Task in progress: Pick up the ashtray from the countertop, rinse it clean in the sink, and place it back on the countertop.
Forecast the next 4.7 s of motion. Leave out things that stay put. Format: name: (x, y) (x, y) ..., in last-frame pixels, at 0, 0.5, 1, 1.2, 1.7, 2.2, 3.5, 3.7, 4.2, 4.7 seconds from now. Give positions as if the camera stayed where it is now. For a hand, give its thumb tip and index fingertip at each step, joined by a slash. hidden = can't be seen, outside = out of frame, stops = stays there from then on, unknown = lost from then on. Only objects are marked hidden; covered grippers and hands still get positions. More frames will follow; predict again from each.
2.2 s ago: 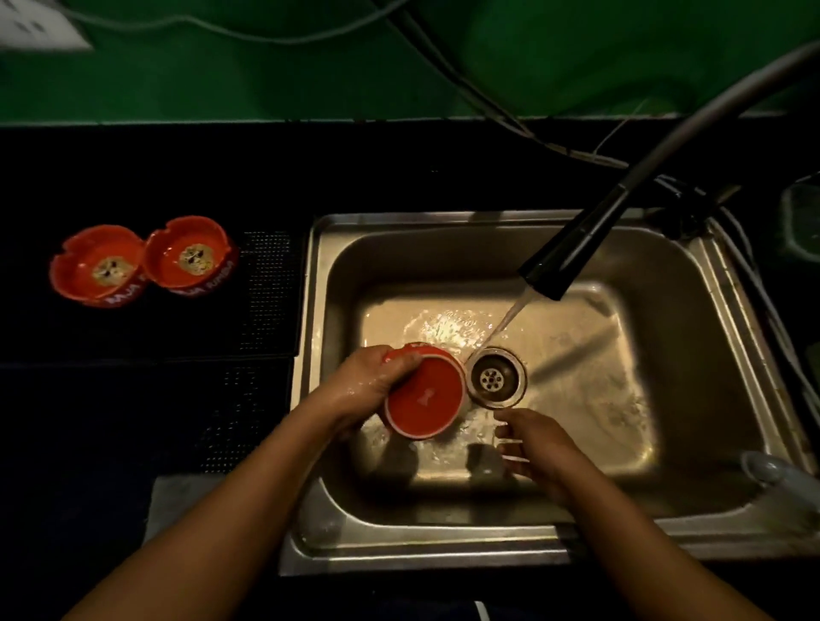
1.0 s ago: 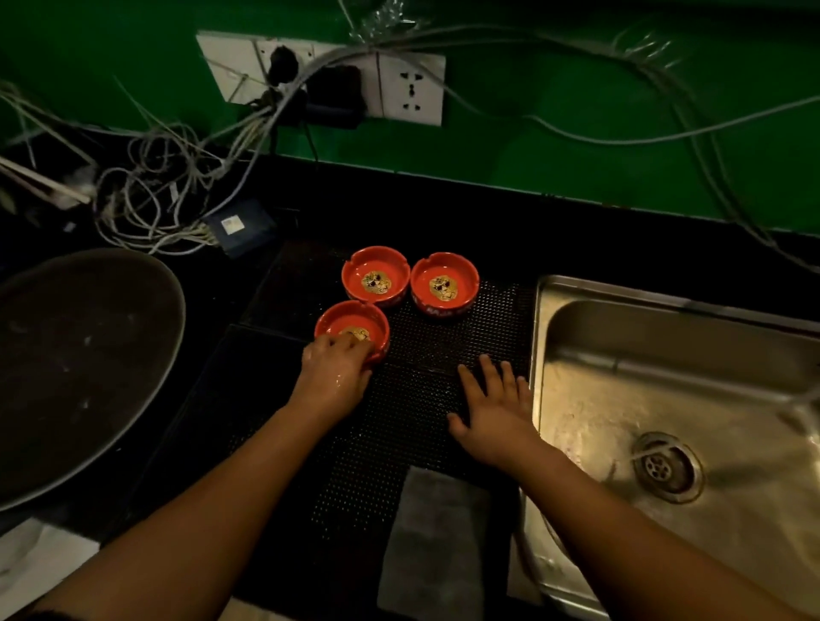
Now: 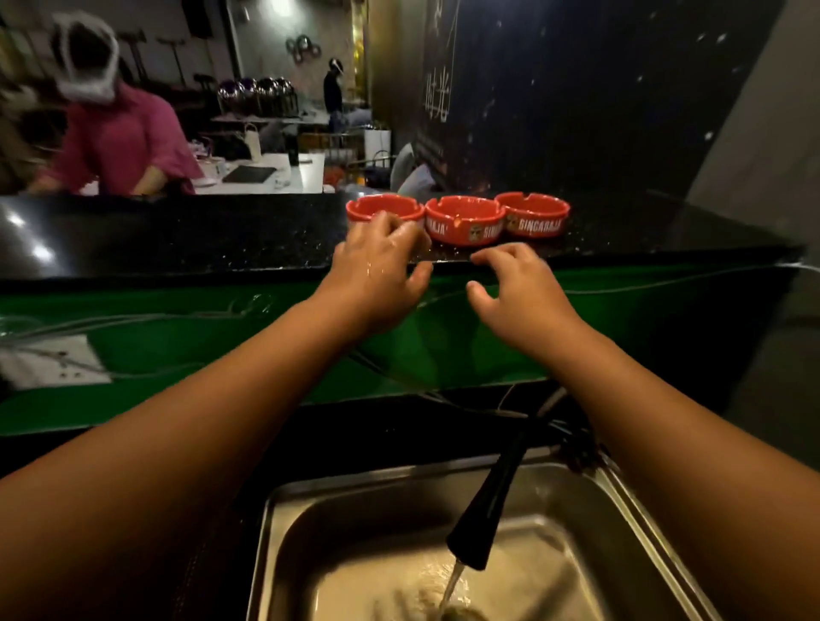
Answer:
red ashtray: (384, 214) (385, 224) (310, 406) (305, 570) outside outside outside outside outside outside
left hand: (428, 261)/(423, 238) (395, 242)/(366, 226) (336, 468)/(302, 453) (296, 556)/(295, 561) outside (424, 619)/outside (442, 576)/(463, 578) (469, 581)/(480, 571) (354, 593)/(386, 615) outside
right hand: (466, 281)/(472, 255) (466, 285)/(479, 248) (411, 438)/(405, 416) (415, 570)/(400, 551) outside outside (466, 604)/(451, 583) outside (419, 593)/outside (485, 594)/outside

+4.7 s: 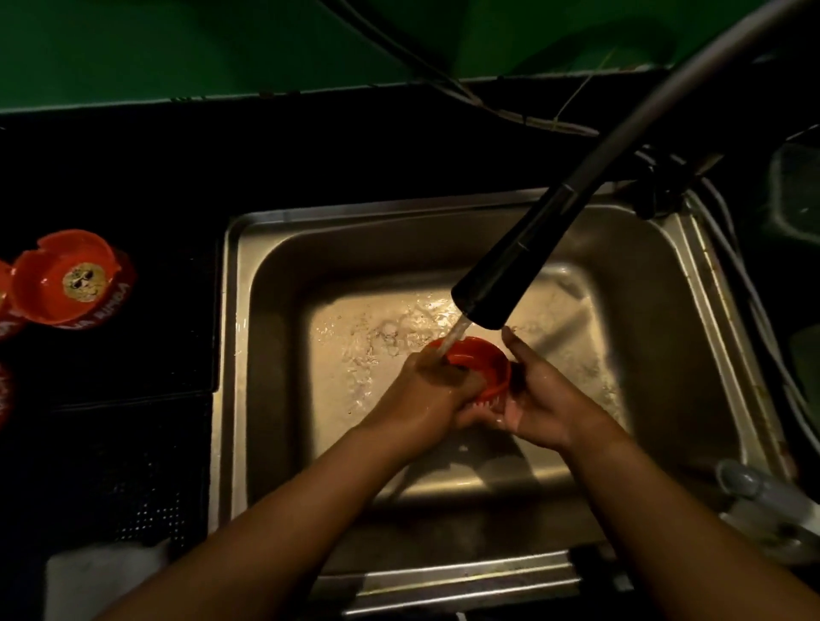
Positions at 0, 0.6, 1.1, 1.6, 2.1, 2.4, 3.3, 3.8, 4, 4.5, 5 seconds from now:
red ashtray: (474, 369) (434, 384) (419, 365) (436, 374) (423, 377) (402, 368) (409, 362) (453, 374) (473, 367) (435, 381) (419, 388)
left hand: (488, 396)/(479, 372) (365, 366)/(384, 385) (404, 326)/(439, 348) (411, 327)/(442, 335) (414, 357)/(430, 352) (384, 360)/(385, 338) (375, 324)/(428, 343) (430, 339)/(454, 349) (441, 329)/(474, 358) (426, 359)/(437, 341) (370, 355)/(410, 378)
right hand: (491, 337)/(459, 359) (429, 373)/(429, 366) (403, 400)/(406, 340) (455, 337)/(433, 349) (419, 422)/(415, 375) (420, 366)/(422, 356) (422, 390)/(417, 337) (470, 335)/(448, 341) (468, 355)/(472, 345) (447, 377)/(442, 362) (447, 392)/(429, 356)

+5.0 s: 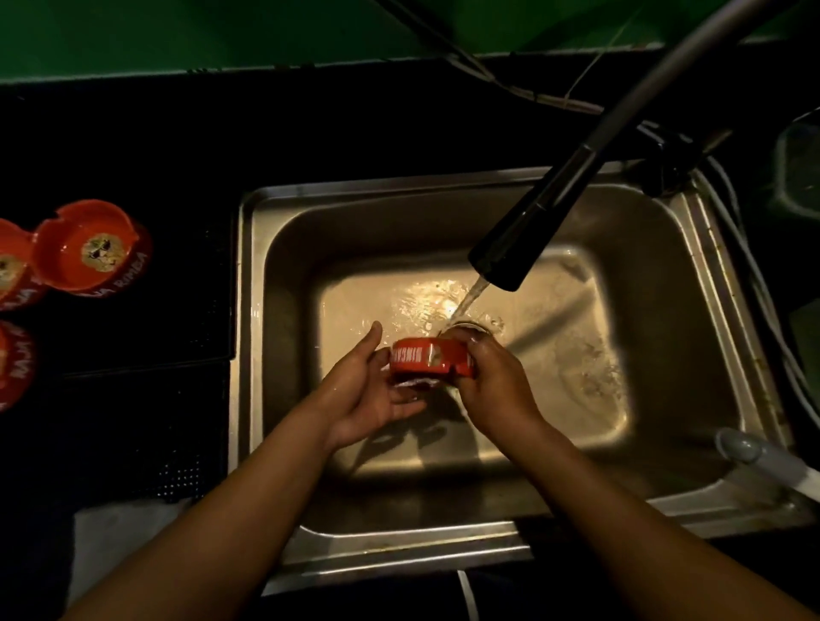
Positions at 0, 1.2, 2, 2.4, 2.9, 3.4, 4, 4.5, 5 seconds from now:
red ashtray: (430, 359) (23, 362) (79, 348) stops
red ashtray: hidden hidden hidden hidden hidden hidden (286, 272) (450, 354) (435, 329)
left hand: (383, 327)/(421, 351) (32, 389)/(22, 355) (169, 332)/(164, 270) outside outside unknown
right hand: (458, 363)/(441, 329) (253, 412)/(273, 359) (204, 339)/(217, 311) outside outside outside (488, 340)/(450, 319) (504, 374)/(491, 376) (503, 325)/(480, 334)

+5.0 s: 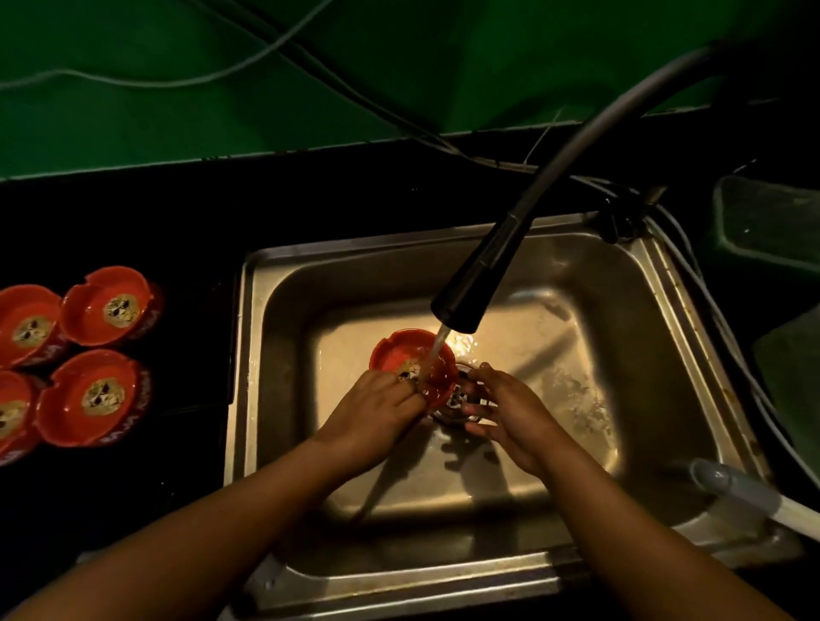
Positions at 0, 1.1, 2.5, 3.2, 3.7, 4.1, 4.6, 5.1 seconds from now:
red ashtray: (413, 369) (454, 378) (410, 373) (446, 374) (458, 383) (433, 378) (425, 372) (422, 361)
left hand: (420, 425)/(425, 406) (428, 339)/(452, 356) (381, 351)/(425, 374) (427, 336)/(445, 352) (447, 358)/(463, 349) (389, 354)/(409, 370) (369, 364)/(398, 382) (410, 333)/(442, 348)
right hand: (479, 364)/(460, 372) (471, 357)/(460, 359) (428, 391)/(418, 358) (450, 357)/(448, 359) (470, 378)/(487, 339) (450, 365)/(445, 358) (440, 370)/(439, 356) (407, 398)/(409, 341)

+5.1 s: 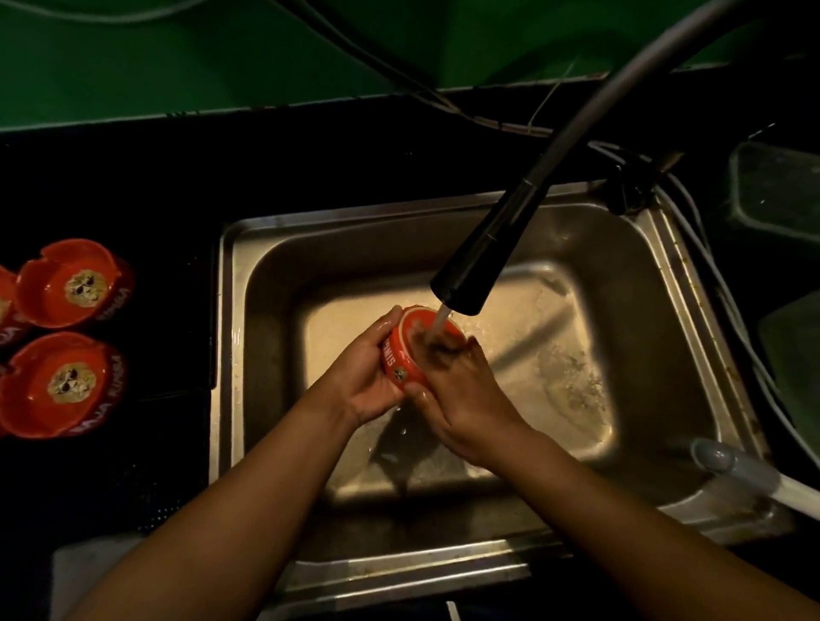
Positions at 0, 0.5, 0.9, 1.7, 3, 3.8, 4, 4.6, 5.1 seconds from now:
red ashtray: (420, 344) (449, 355) (452, 352) (429, 371) (336, 326) (113, 486) outside outside outside
left hand: (405, 312)/(438, 327) (415, 315)/(450, 331) (425, 315)/(431, 323) (367, 353)/(403, 381) (283, 308)/(320, 310) (66, 507)/(63, 508) outside outside (213, 294)/(227, 269)
right hand: (403, 382)/(404, 321) (471, 312)/(455, 334) (472, 312)/(447, 320) (441, 354)/(425, 329) (460, 356)/(434, 371) (256, 450)/(248, 457) (122, 496)/(131, 465) (118, 502)/(132, 448) (296, 264)/(304, 244)

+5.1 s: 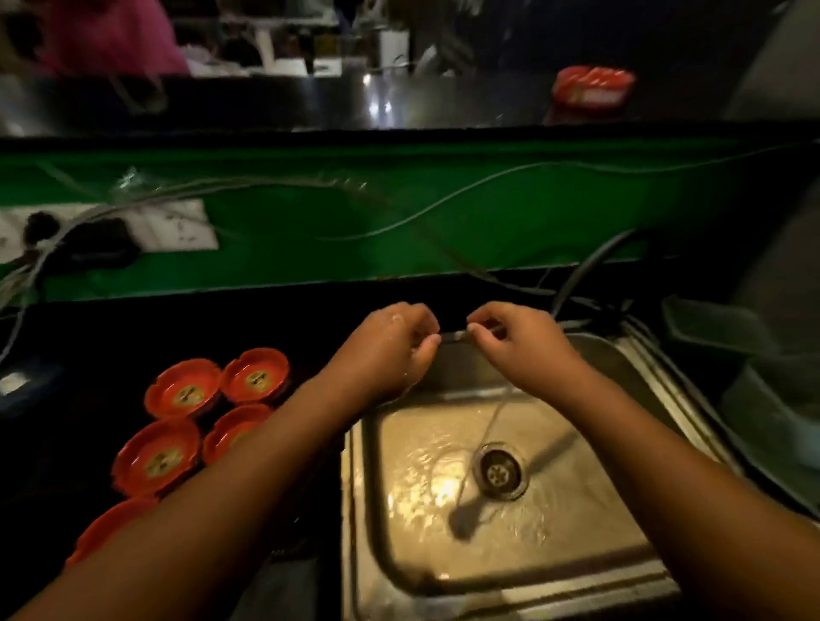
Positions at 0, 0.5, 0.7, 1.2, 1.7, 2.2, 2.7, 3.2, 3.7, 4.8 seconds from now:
red ashtray: (593, 87) (593, 87) (593, 87) (593, 94) (570, 163) (460, 393) (499, 436) (494, 457) (466, 463) (497, 443)
left hand: (439, 335)/(438, 329) (647, 168)/(641, 163) (634, 117)/(624, 96) (601, 113)/(573, 84) (573, 145)/(536, 174) (439, 395)/(432, 367) (481, 419)/(486, 428) (481, 438)/(485, 433) (449, 456)/(461, 439) (509, 425)/(503, 440)
right hand: (466, 327)/(462, 324) (656, 154)/(648, 152) (652, 131)/(661, 107) (633, 127)/(635, 114) (593, 181)/(585, 183) (534, 342)/(557, 302) (522, 420)/(516, 418) (504, 433)/(497, 436) (483, 462)/(468, 433) (504, 413)/(476, 430)

